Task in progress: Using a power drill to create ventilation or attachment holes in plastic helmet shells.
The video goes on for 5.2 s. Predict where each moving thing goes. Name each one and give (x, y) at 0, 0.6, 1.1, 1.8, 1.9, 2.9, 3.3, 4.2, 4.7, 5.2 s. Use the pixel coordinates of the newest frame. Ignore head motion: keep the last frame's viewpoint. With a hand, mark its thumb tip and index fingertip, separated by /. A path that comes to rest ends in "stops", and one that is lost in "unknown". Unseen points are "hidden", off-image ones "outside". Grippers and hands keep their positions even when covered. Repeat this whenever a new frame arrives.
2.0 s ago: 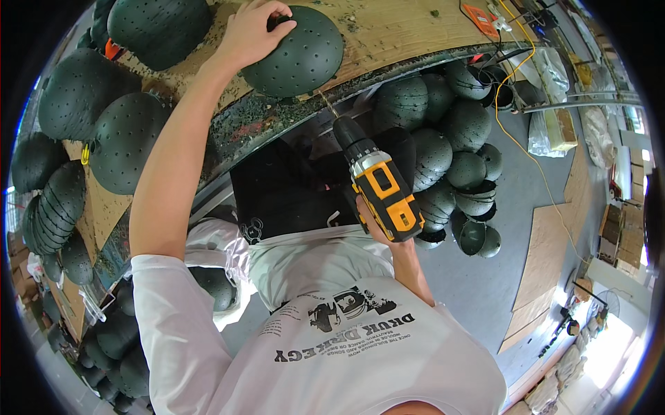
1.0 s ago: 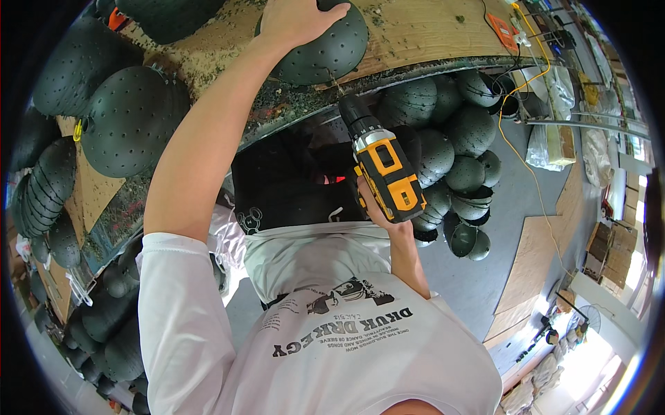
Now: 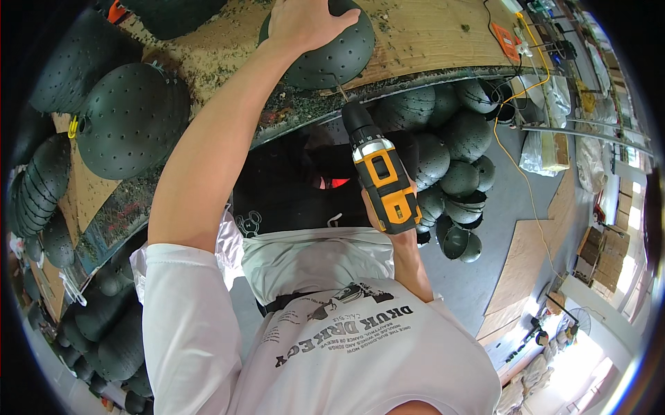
yellow and black cordless drill: (381, 170) (362, 141) (399, 197) (388, 199) (388, 198) (394, 197) (395, 198) (385, 167) (382, 163) (366, 134)
left hand: (353, 10)/outside (353, 13)/outside (337, 8)/outside (324, 70)/(316, 65) (318, 67)/(310, 62) (329, 79)/(329, 73) (324, 77)/(317, 73) (340, 10)/outside unknown
right hand: (359, 188)/(366, 171) (348, 168)/(358, 149) (373, 213)/(378, 203) (366, 219)/(370, 212) (367, 218)/(370, 212) (371, 215)/(374, 208) (371, 215)/(375, 209) (360, 186)/(366, 173) (359, 184)/(366, 164) (351, 164)/(357, 142)

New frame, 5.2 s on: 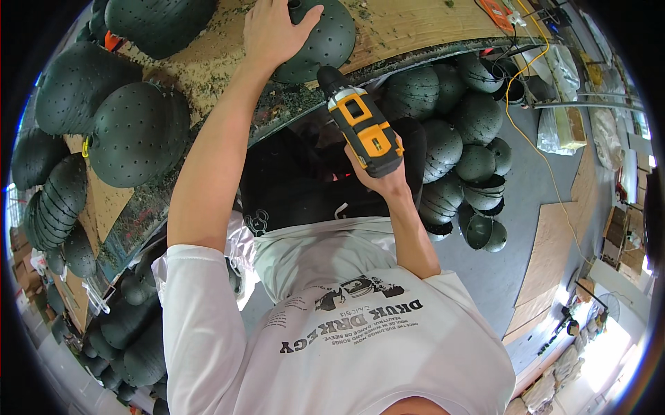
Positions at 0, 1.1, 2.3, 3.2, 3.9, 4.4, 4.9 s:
yellow and black cordless drill: (359, 120) (407, 186) (388, 178) (370, 158) (357, 162) (349, 134) (395, 186)
left hand: (316, 7)/outside outside (290, 5)/outside outside outside (332, 6)/outside outside
right hand: (348, 152)/(351, 130) (378, 203)/(382, 192) (365, 198)/(369, 187) (350, 186)/(356, 165) (345, 184)/(364, 170) (335, 165)/(350, 142) (369, 204)/(374, 189)

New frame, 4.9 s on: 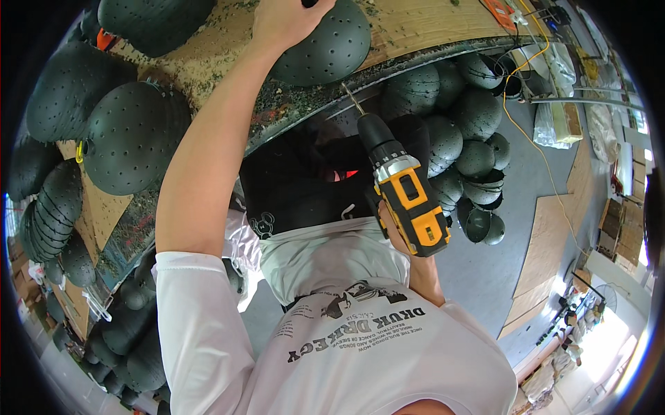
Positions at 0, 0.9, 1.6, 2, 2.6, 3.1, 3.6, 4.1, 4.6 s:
yellow and black cordless drill: (405, 188) (408, 199) (406, 197) (403, 186) (388, 162) (388, 161) (382, 161) (359, 136) (472, 133)
left hand: outside (309, 3)/outside (300, 2)/outside (297, 5)/outside (342, 5)/outside (343, 6)/outside (343, 6)/outside (347, 4)/outside (341, 1)/outside
right hand: (380, 205)/(385, 191) (382, 213)/(391, 203) (381, 213)/(390, 200) (381, 203)/(388, 186) (366, 187)/(372, 169) (365, 187)/(370, 166) (365, 188)/(375, 166) (347, 164)/(365, 134) (435, 134)/(435, 132)

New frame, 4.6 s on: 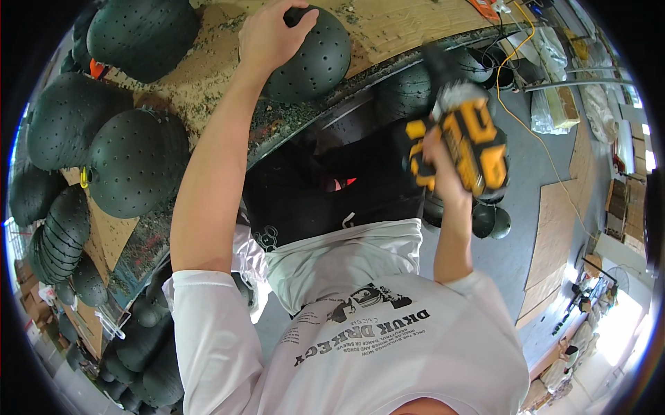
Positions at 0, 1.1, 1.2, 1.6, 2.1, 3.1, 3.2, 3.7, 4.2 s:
yellow and black cordless drill: (462, 130) (437, 9) (440, 9) (441, 6) stops
dark green perforated helmet shell: (302, 55) (295, 53) (297, 53) (295, 52) (292, 53) (282, 51) (282, 56) (301, 66) (302, 85)
left hand: (318, 13)/(301, 8) (308, 88)/(248, 67) (311, 87)/(244, 70) (311, 88)/(234, 79) (314, 93)/(239, 77) (271, 121)/(208, 78) (271, 130)/(208, 83) (292, 144)/(217, 91) (290, 166)/(214, 106)
right hand: (425, 135)/(425, 133) (407, 5)/outside (411, 5)/outside (411, 6)/(411, 7) (434, 45)/(451, 32) (365, 43)/(376, 5) (363, 45)/(382, 6) (375, 52)/(409, 28) (386, 84)/(408, 40)

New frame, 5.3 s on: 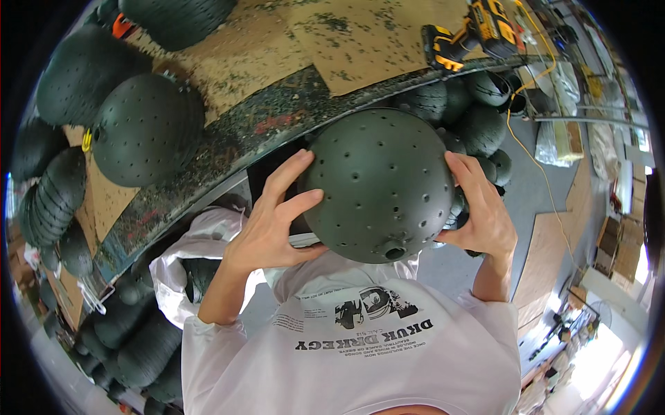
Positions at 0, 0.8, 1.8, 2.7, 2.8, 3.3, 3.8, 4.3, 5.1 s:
dark green perforated helmet shell: (377, 186) (372, 185) (369, 198) (370, 205) (369, 202) (344, 182) (303, 150) (352, 30) outside
left hand: (325, 243)/(323, 190) (325, 239)/(327, 177) (323, 249)/(317, 172) (321, 252)/(318, 175) (319, 250)/(316, 173) (311, 244)/(300, 167) (297, 228)/(247, 156) (285, 207)/(257, 162) (266, 220)/(255, 194)
right hand: (433, 229)/(442, 153) (430, 234)/(431, 151) (419, 242)/(413, 151) (418, 241)/(408, 157) (418, 239)/(407, 154) (408, 224)/(409, 134) (388, 174)/(382, 99) (430, 41)/(421, 28) outside

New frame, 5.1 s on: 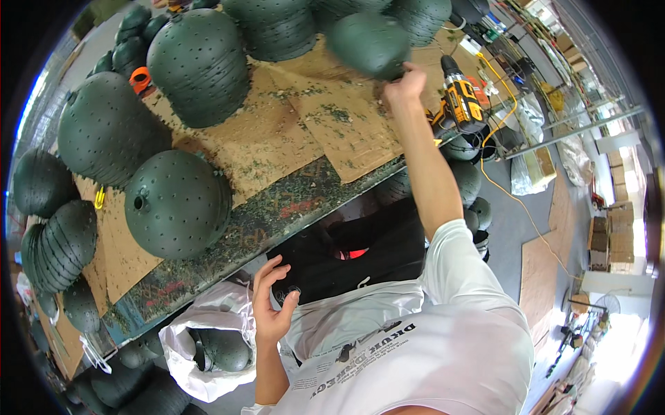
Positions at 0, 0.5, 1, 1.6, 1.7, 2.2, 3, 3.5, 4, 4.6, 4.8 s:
yellow and black cordless drill: (459, 102) (459, 102) (459, 102) (459, 102) (459, 102) (459, 102) (486, 145) (435, 250) (412, 250) (395, 246) (394, 248)
dark green perforated helmet shell: (368, 46) (360, 67) (353, 57) (360, 59) (360, 59) (360, 59) (360, 59) hidden hidden hidden hidden
dark green perforated helmet shell: (175, 204) (175, 204) (175, 204) (175, 204) (175, 204) (175, 204) (340, 140) (333, 144) (326, 140) stops
left hand: (297, 290)/(285, 268) (293, 290)/(281, 268) (295, 290)/(286, 269) (217, 269)/(203, 250) (170, 242)/(156, 226) (138, 195)/(135, 191) (349, 116)/(348, 111) (341, 121)/(340, 114) (328, 115)/(332, 109) (340, 120)/(323, 93) (343, 121)/(324, 92)
right hand: (407, 60)/(403, 57) (395, 79)/(400, 82) (368, 72)/(383, 71) (369, 106)/(375, 96) (382, 136)/(380, 137) (443, 181)/(440, 182) (460, 138)/(460, 121) (412, 259)/(412, 248) (394, 261)/(397, 256) (383, 262)/(384, 252) (382, 263)/(384, 251)

